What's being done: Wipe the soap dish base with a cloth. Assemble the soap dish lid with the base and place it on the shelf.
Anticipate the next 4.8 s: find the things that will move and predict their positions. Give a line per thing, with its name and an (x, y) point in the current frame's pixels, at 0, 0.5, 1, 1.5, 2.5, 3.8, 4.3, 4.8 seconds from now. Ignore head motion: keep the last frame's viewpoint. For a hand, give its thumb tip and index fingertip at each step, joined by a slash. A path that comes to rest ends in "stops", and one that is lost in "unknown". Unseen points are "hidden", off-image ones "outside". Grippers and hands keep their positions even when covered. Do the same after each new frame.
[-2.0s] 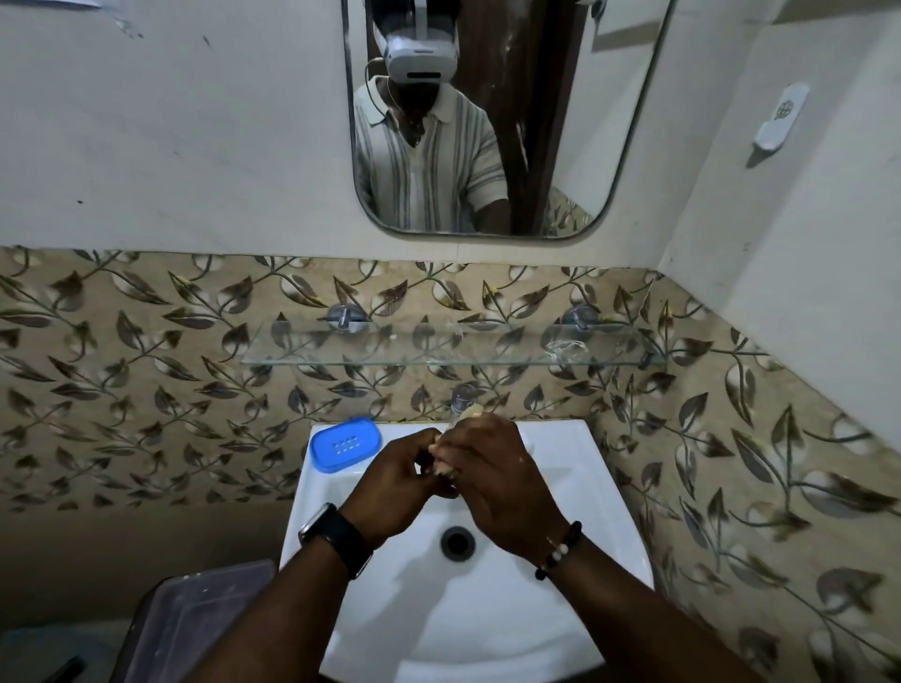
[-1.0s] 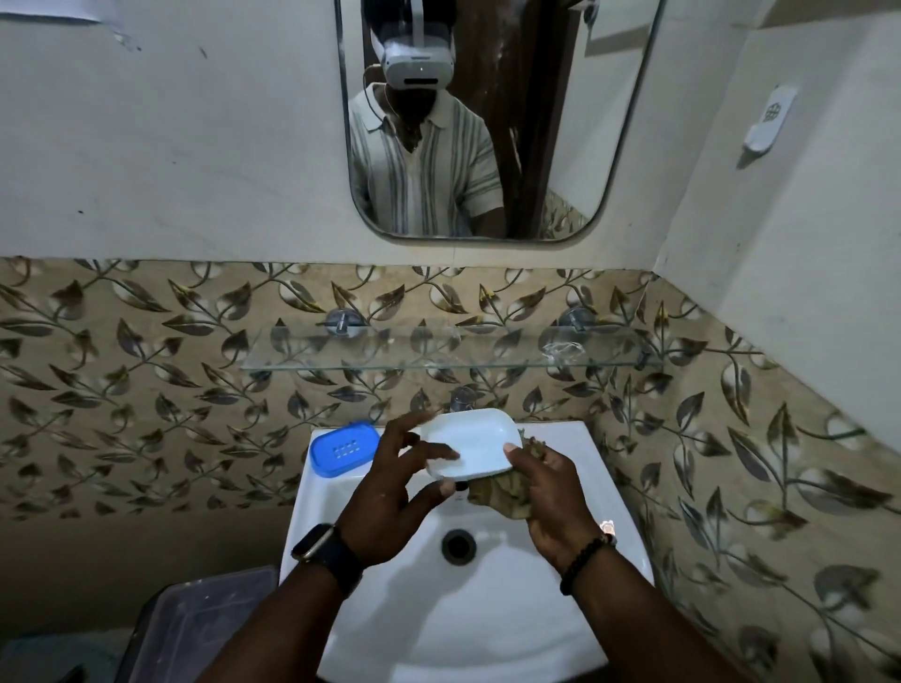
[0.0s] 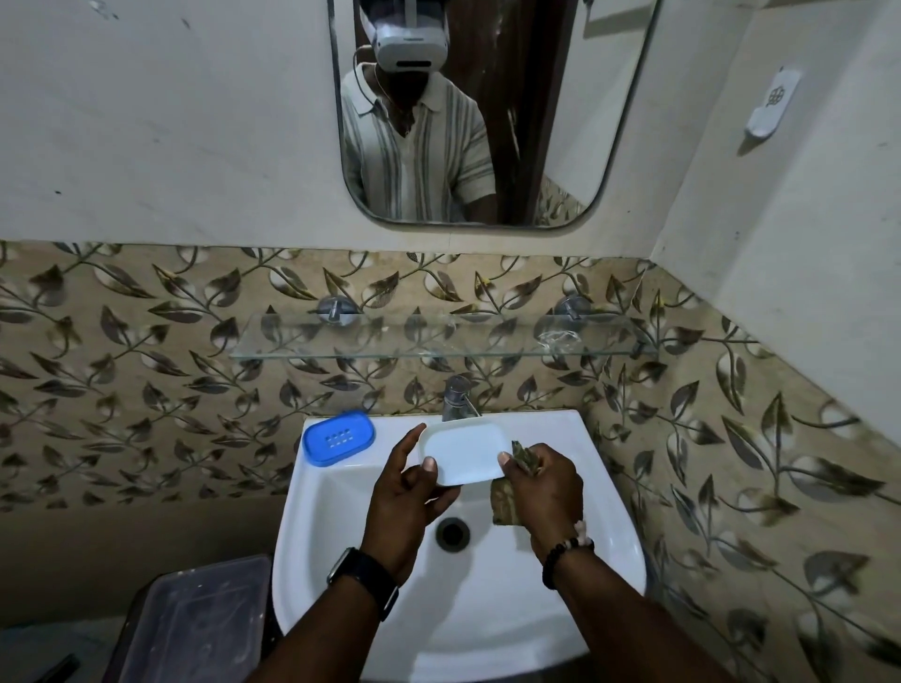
white soap dish lid: (466, 452) (458, 452) (484, 456) (504, 460) (504, 478) (316, 536) (284, 536) (266, 530)
olive green cloth: (510, 490) (534, 462) (554, 425) (553, 419) (557, 426) stops
left hand: (435, 457)/(429, 428) (428, 460)/(422, 434) (451, 464)/(444, 436) (475, 466)/(464, 441) (475, 482)/(464, 457) (271, 560)/(269, 521) (246, 562)/(240, 524) (227, 560)/(220, 525)
right hand: (502, 455)/(527, 482) (545, 459)/(540, 442) (559, 418)/(558, 408) (560, 416)/(569, 401) (532, 442)/(547, 409) (337, 442)/(343, 391) (343, 445)/(335, 402) (341, 474)/(334, 435)

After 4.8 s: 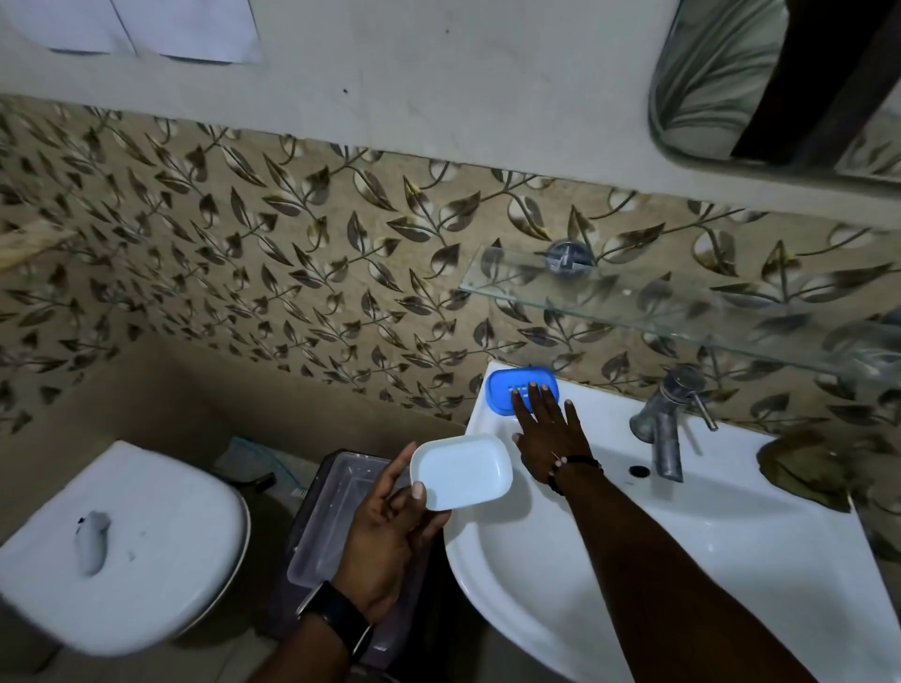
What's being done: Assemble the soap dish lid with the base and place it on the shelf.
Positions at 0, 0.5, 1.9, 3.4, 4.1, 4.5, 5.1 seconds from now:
white soap dish lid: (462, 472) (460, 456) (508, 444) (649, 439) (645, 457) (656, 437) (669, 421)
blue soap dish base: (521, 389) (527, 395) (591, 424) (659, 474) (672, 482) (657, 476) (656, 457)
left hand: (427, 488)/(421, 449) (425, 472)/(417, 436) (471, 454)/(460, 413) (614, 479)/(591, 422) (634, 475)/(603, 413) (635, 460)/(607, 371) (628, 423)/(611, 356)
right hand: (518, 430)/(519, 388) (537, 429)/(523, 405) (651, 434)/(613, 399) (705, 452)/(725, 405) (711, 443)/(714, 419) (718, 438)/(727, 386) (715, 454)/(710, 386)

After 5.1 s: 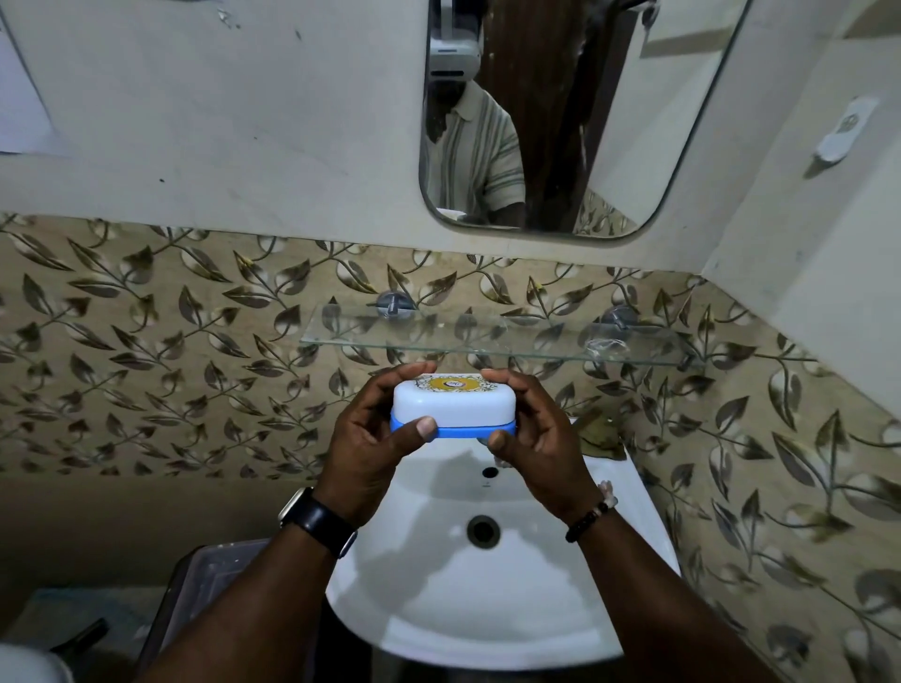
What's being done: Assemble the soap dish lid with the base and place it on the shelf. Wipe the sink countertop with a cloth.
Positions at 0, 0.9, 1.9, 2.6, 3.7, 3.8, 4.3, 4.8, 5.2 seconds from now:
white soap dish lid: (453, 400) (459, 402) (498, 315) stops
blue soap dish base: (456, 431) (459, 431) (496, 347) (500, 338) stops
left hand: (431, 410)/(419, 368) (434, 426)/(421, 376) (477, 351)/(469, 294) (485, 339)/(480, 296) (593, 375)/(582, 328) (610, 396)/(604, 346) (621, 468)/(626, 429) (605, 454)/(598, 419) (587, 474)/(599, 425)
right hand: (484, 415)/(486, 376) (478, 439)/(493, 380) (517, 345)/(528, 298) (518, 337)/(527, 309) (617, 367)/(643, 328) (630, 389)/(656, 347) (618, 465)/(646, 422) (601, 451)/(627, 412) (593, 467)/(606, 425)

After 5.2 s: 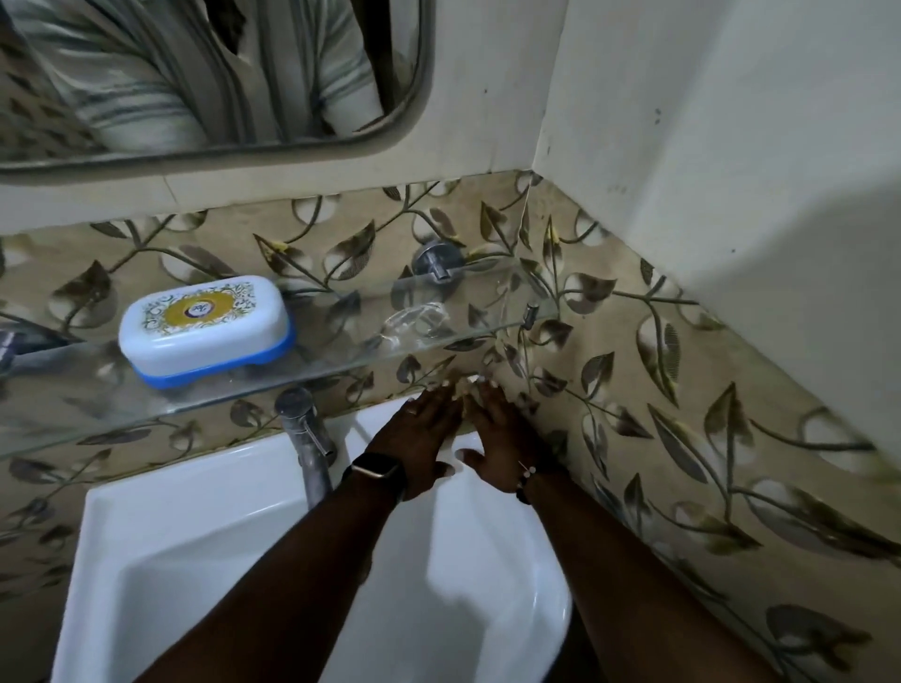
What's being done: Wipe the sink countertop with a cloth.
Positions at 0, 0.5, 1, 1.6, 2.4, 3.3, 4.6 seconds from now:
olive green cloth: (463, 400) (455, 395) (462, 402) (417, 414) outside outside outside
left hand: (452, 465)/(457, 397) (442, 423)/(463, 411) (440, 428)/(463, 402) (355, 491)/(376, 471) outside outside outside
right hand: (460, 450)/(467, 391) (480, 418)/(466, 406) (494, 427)/(478, 425) (449, 461)/(430, 441) outside outside outside

